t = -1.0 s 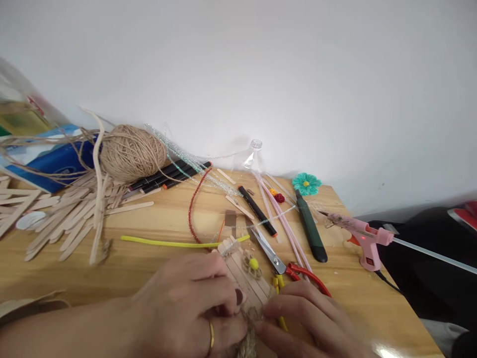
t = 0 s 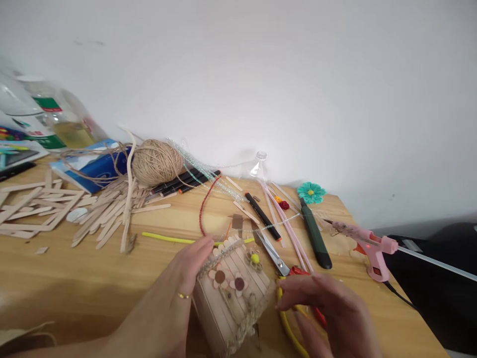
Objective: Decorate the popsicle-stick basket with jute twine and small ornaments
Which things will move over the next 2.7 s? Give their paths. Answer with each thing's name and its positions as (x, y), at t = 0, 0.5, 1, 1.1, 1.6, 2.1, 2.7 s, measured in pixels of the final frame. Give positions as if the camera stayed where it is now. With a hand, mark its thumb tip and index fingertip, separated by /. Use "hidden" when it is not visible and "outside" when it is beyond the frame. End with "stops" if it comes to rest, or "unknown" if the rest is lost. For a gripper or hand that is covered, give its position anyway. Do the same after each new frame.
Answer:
popsicle-stick basket: (232, 292) (221, 229) (204, 218) (204, 218) (193, 222) (197, 219) (200, 224)
left hand: outside/(209, 241) (200, 271)/(198, 214) (171, 265)/(133, 209) (172, 266)/(116, 214) unknown
right hand: (301, 311)/(304, 279) (326, 332)/(353, 357) unknown

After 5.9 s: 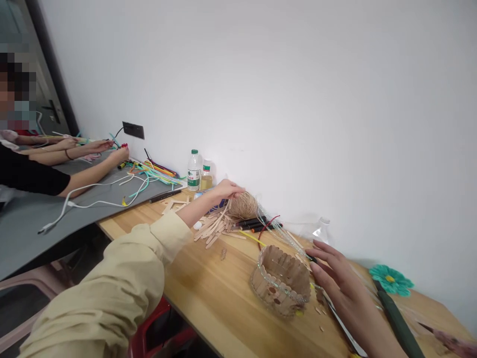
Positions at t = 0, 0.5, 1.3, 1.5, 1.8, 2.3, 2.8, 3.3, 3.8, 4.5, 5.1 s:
popsicle-stick basket: (281, 282) (281, 282) (284, 284) (280, 283) (274, 296) (267, 290) (266, 286) (269, 278) stops
short piece of jute twine: hidden (283, 206) (329, 277) (342, 284) (315, 292) (274, 294) (269, 274) (264, 273) (268, 279) (281, 273) (269, 279)
left hand: (248, 189)/(248, 187) (292, 191)/(295, 191) (269, 291)/(280, 282) (275, 286)/(270, 278) (271, 292)/(271, 287) (264, 289)/(267, 281) (264, 278)/(266, 258) (250, 278)/(257, 282) (262, 300)/(263, 311) (254, 239)/(251, 241) (268, 258)/(270, 266)
right hand: (311, 263)/(304, 253) (291, 206)/(281, 205) (334, 272)/(332, 274) (346, 276)/(345, 277) (317, 293)/(319, 296) (275, 297)/(274, 294) (279, 296)/(278, 267) (280, 292)/(273, 281) (276, 283)/(270, 278) (287, 280)/(283, 281) (281, 296)/(272, 289)

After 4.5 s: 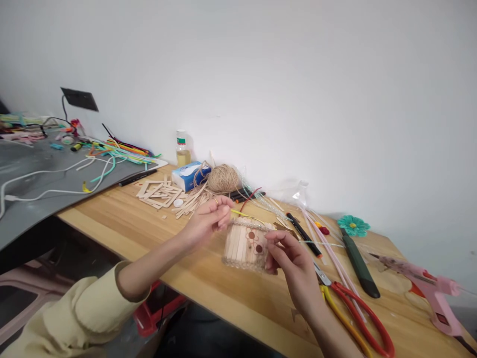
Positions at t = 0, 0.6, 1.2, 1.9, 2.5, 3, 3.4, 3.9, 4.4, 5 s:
short piece of jute twine: (262, 235) (251, 241) (251, 229) (260, 246) (279, 255) (268, 264) (272, 262) (269, 261) (269, 261) (273, 262)
left hand: (234, 207)/(232, 210) (248, 222)/(251, 230) (243, 221)/(250, 226) (256, 243)/(263, 251) (263, 257)/(268, 260) (273, 259)/(265, 277) (275, 259)/(269, 283) (272, 261)/(269, 286) (271, 256)/(265, 281) (273, 267)/(265, 291)
right hand: (268, 240)/(265, 241) (263, 254)/(255, 250) (262, 236)/(255, 234) (270, 249)/(261, 255) (295, 250)/(293, 265) (275, 269)/(265, 267) (278, 265)/(272, 270) (277, 264)/(268, 265) (273, 265)/(266, 269) (277, 267)/(274, 279)

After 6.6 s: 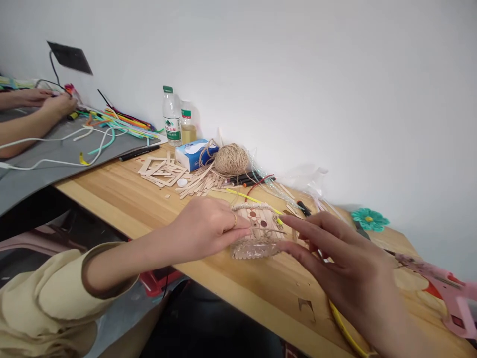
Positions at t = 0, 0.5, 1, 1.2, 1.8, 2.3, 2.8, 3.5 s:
short piece of jute twine: (265, 234) (257, 217) (254, 218) (257, 221) (252, 218) (257, 210) (256, 228) (251, 228)
left hand: (252, 230)/(250, 235) (240, 213)/(245, 216) (245, 227)/(245, 225) (249, 226)/(248, 229) (251, 222)/(247, 223) (260, 207)/(252, 211) (261, 224)/(257, 212) (245, 223)/(253, 229)
right hand: (285, 240)/(278, 228) (270, 214)/(271, 222) (264, 218)/(265, 225) (265, 221)/(265, 228) (259, 215)/(252, 217) (258, 212)/(259, 215) (251, 279)/(243, 251) (265, 238)/(254, 234)

